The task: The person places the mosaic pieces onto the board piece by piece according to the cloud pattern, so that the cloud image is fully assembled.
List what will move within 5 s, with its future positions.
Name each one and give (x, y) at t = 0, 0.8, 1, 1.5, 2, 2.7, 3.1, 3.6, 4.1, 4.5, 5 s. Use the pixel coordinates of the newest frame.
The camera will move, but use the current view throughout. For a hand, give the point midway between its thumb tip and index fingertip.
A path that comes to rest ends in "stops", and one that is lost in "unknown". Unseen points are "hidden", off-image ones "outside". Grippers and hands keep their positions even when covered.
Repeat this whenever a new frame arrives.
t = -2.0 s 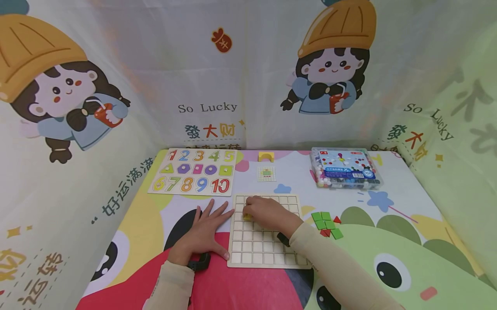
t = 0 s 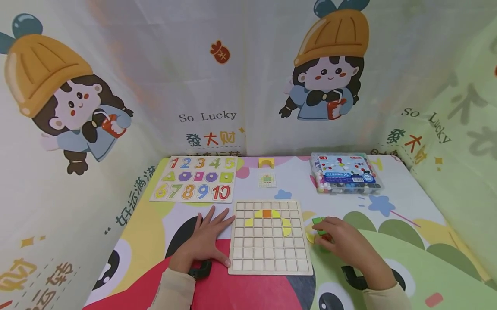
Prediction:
yellow quarter-circle mosaic tile: hidden (314, 237) (314, 237) (313, 236) (314, 235) (286, 224) (265, 220) (249, 228) stops
right hand: (315, 238) (313, 241) (311, 242) (309, 242) (313, 239) (284, 227) (263, 226) (247, 232) stops

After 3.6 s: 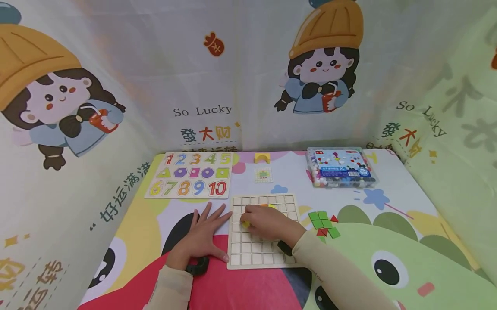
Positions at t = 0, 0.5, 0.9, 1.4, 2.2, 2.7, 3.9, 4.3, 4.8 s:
right hand: (244, 229) (243, 230) (243, 231) (244, 231) (245, 232) (260, 232) (317, 232) (320, 246) (317, 243)

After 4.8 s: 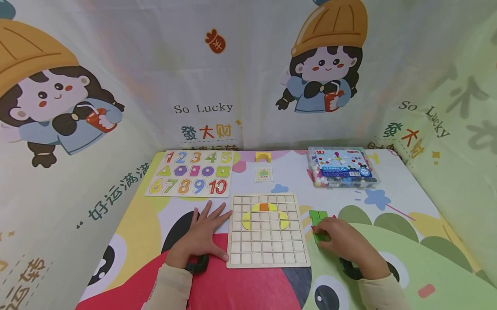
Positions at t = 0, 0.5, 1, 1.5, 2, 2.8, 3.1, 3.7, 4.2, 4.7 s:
green square mosaic tile: (319, 237) (320, 238) (320, 236) (290, 223) (260, 212) (255, 215) stops
right hand: (317, 243) (318, 243) (318, 240) (291, 228) (257, 218) (252, 221) (253, 221) (256, 226) (291, 231) (328, 226)

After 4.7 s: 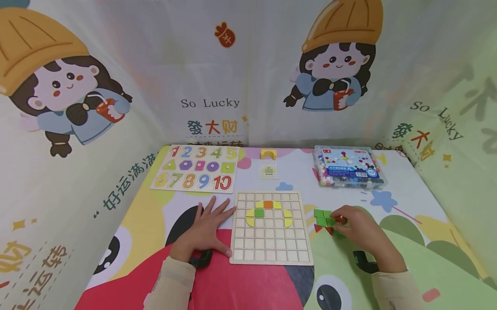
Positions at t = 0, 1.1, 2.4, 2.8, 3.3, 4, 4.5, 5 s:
green square mosaic tile: (330, 221) (331, 222) (331, 223) (318, 218) (290, 213) (269, 212) stops
right hand: (333, 226) (334, 228) (331, 227) (318, 222) (290, 218) (267, 216) stops

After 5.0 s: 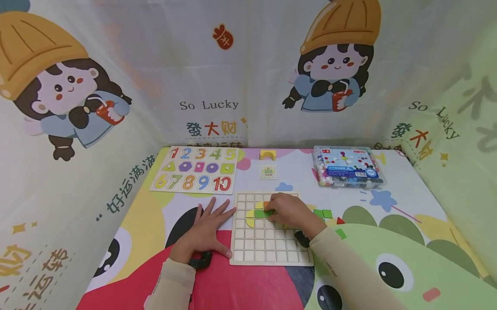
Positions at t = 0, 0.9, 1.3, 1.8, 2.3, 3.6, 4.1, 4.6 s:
green square mosaic tile: (327, 214) (327, 214) (327, 214) (328, 214) (327, 215) (326, 216) (297, 212) (281, 213)
right hand: (266, 219) (318, 226) (330, 226) (328, 218) (327, 218) (326, 220) (296, 217) (280, 218)

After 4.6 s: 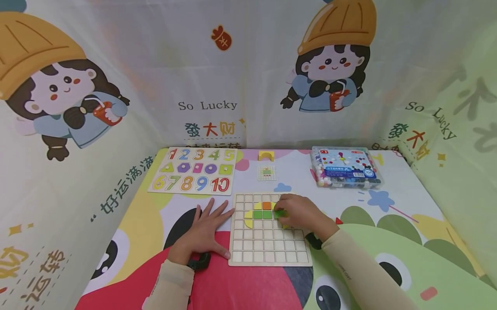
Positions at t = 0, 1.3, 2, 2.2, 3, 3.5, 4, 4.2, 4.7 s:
right hand: (278, 218) (274, 218) (276, 218) (278, 217) (326, 223) (333, 241) (337, 238) (337, 235) (337, 233)

